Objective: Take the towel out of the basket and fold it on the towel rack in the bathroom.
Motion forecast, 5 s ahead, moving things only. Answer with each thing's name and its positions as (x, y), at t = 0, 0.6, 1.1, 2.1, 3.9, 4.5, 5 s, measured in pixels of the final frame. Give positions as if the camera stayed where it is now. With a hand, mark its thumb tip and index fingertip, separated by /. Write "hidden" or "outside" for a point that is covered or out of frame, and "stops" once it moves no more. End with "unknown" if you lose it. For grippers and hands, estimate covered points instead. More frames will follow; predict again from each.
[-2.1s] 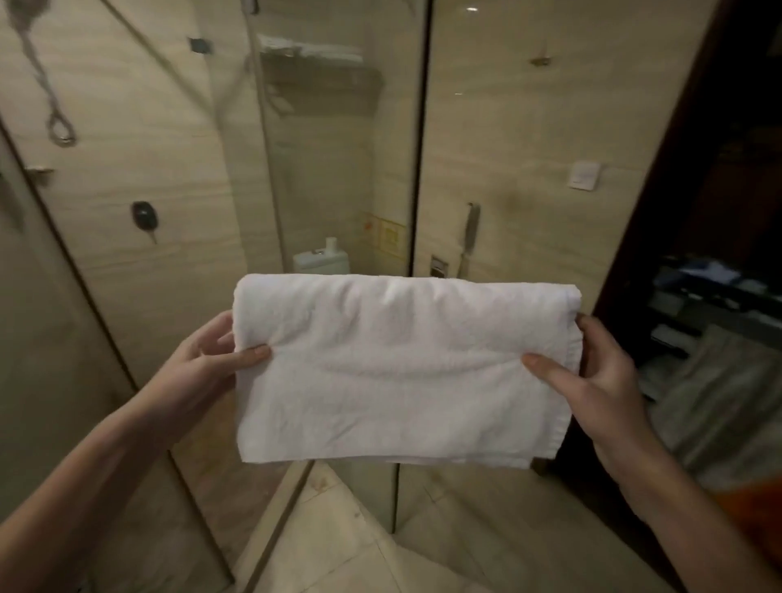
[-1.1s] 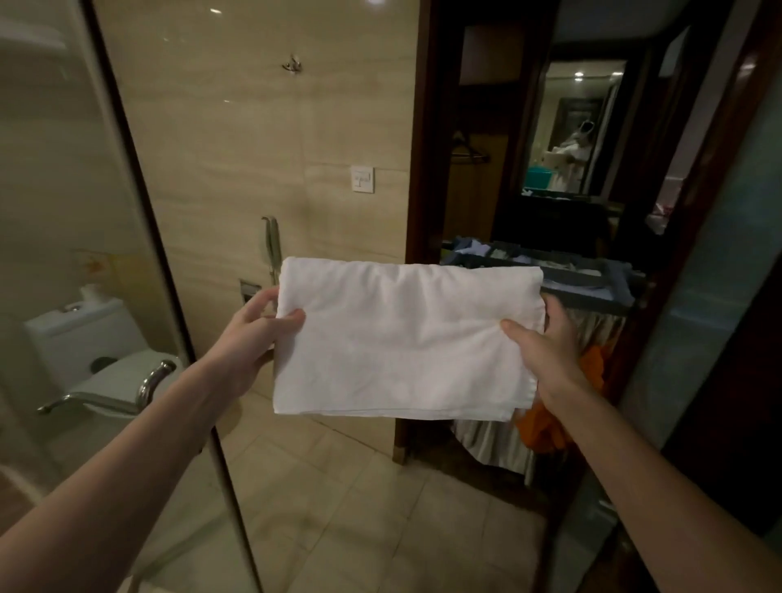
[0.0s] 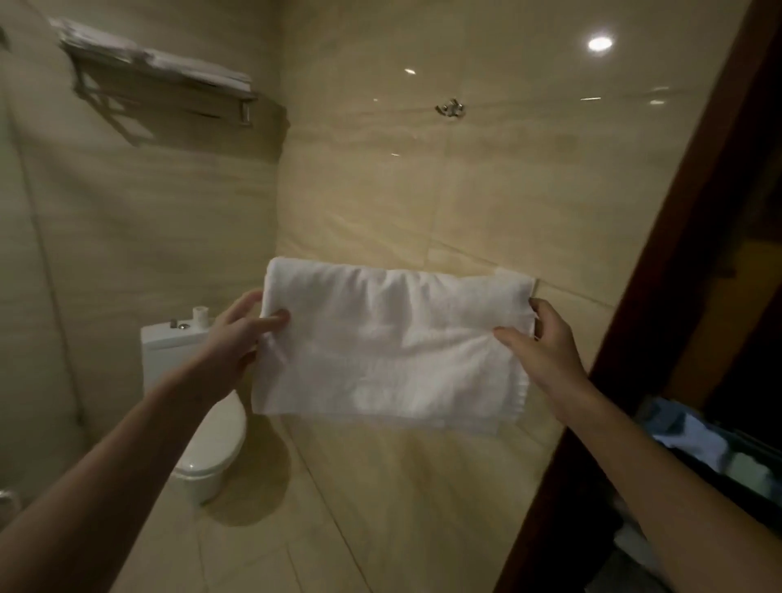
folded white towel: (393, 345) (291, 245) (243, 178) (200, 109) (204, 55) (201, 62) (202, 65)
left hand: (288, 316)/(288, 294) (204, 228)/(197, 211) (166, 160)/(158, 145) (146, 90)/(143, 76) (150, 21)/(147, 21) (183, 66)/(169, 45) (173, 119)/(168, 113)
right hand: (497, 326)/(510, 301) (356, 233)/(362, 221) (292, 174)/(295, 163) (245, 109)/(247, 101) (240, 51)/(242, 50) (220, 66)/(226, 56) (212, 116)/(213, 104)

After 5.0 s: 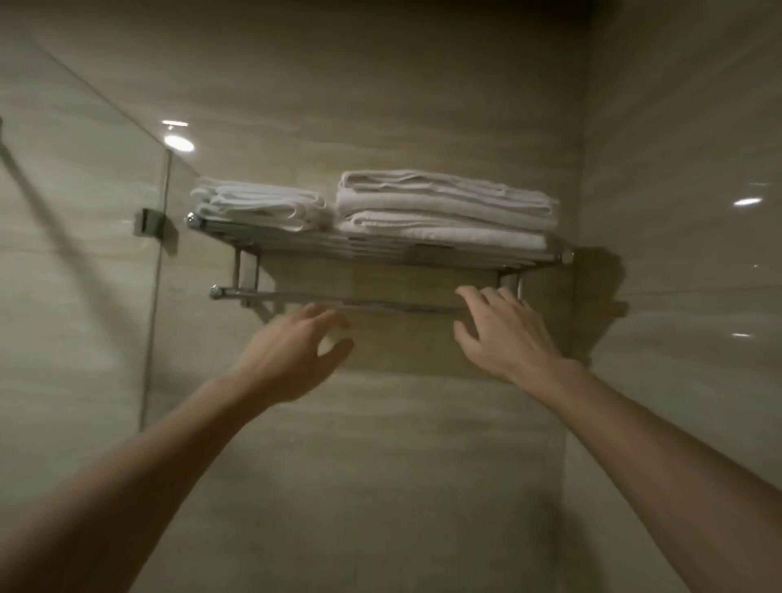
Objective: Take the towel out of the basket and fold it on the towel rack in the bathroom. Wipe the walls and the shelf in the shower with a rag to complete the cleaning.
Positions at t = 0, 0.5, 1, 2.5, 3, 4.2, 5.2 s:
left hand: (355, 342)/(350, 326) outside unknown
right hand: (455, 319)/(461, 289) outside outside unknown

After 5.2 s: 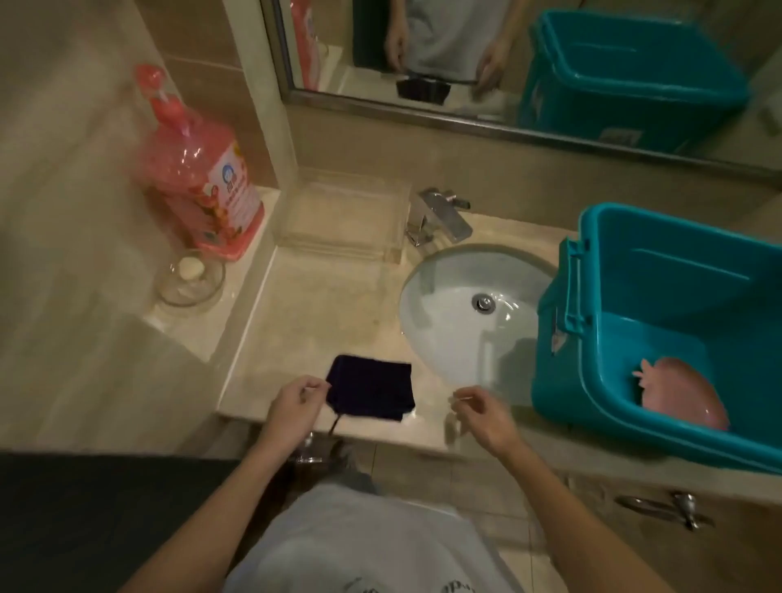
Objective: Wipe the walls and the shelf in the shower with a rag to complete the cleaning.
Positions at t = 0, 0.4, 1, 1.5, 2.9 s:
dark navy rag: (370, 386) (373, 384) (375, 383) (458, 397) hidden
left hand: (326, 386)/(332, 390) (357, 358)/(330, 345) (363, 365)/(354, 365) (437, 375)/(429, 369) unknown
right hand: (454, 404)/(453, 400) (403, 376)/(411, 360) (398, 381)/(404, 375) (485, 409)/(493, 407) unknown

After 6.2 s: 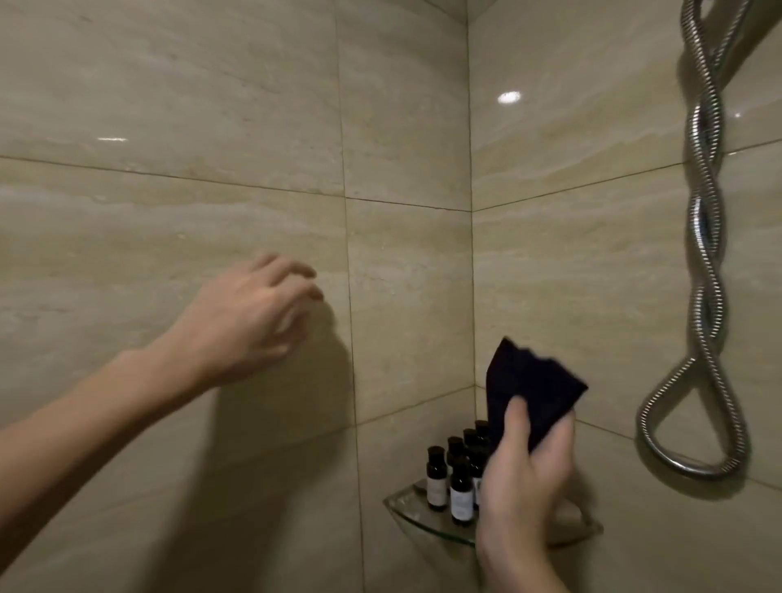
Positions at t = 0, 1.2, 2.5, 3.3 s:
dark navy rag: hidden (327, 317) (420, 384) (432, 397)

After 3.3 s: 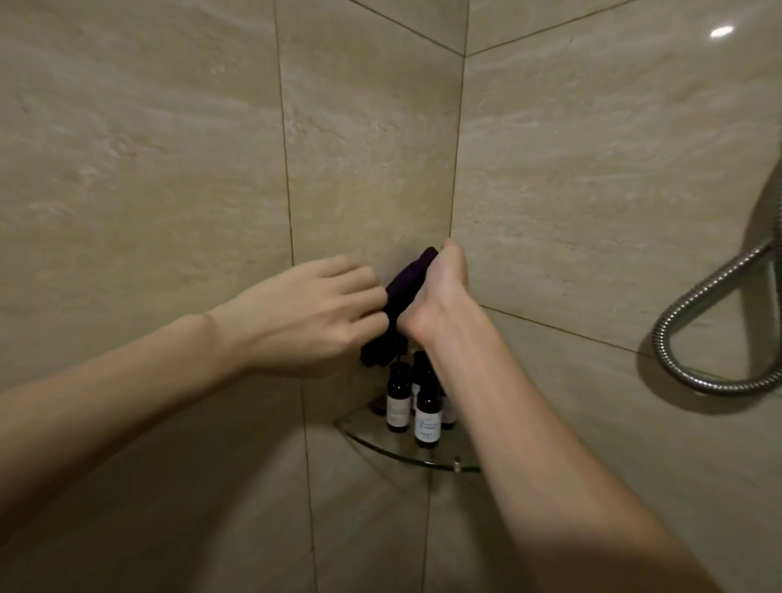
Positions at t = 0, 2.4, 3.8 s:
dark navy rag: (398, 306) (396, 356) (303, 445)
left hand: (371, 317)/(362, 319) (367, 363)/(389, 359) (231, 557)/(253, 510)
right hand: (439, 250)/(413, 266) (409, 315)/(425, 335) (288, 491)/(295, 433)

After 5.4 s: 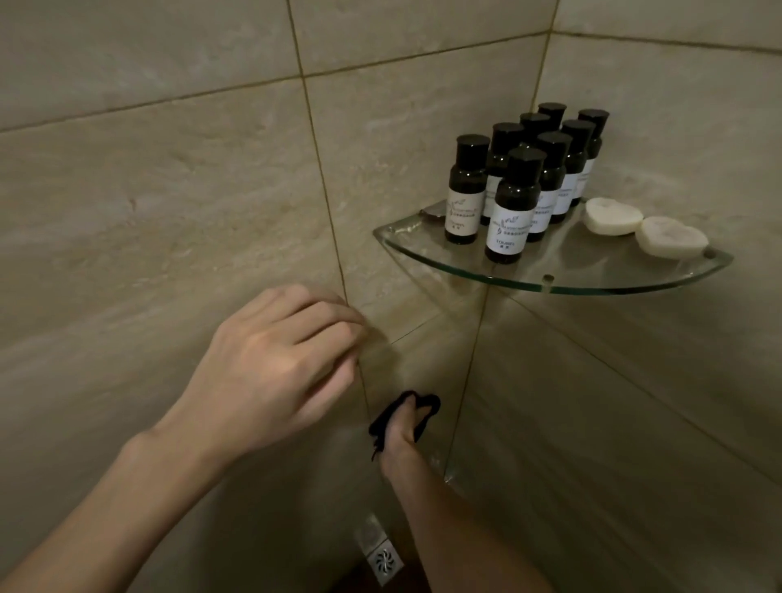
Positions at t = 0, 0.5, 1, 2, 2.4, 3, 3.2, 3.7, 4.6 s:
dark navy rag: (403, 421) (394, 410) (382, 396) (646, 305) (574, 281) (483, 250) (453, 278) outside (586, 295)
left hand: (352, 347)/(358, 332) (341, 335)/(349, 319) (339, 315)/(350, 308) (424, 262)/(420, 248) (414, 270)/(419, 251) (418, 273)/(423, 248) (427, 282)/(421, 245) (444, 311)/(429, 245) (435, 301)/(422, 247)

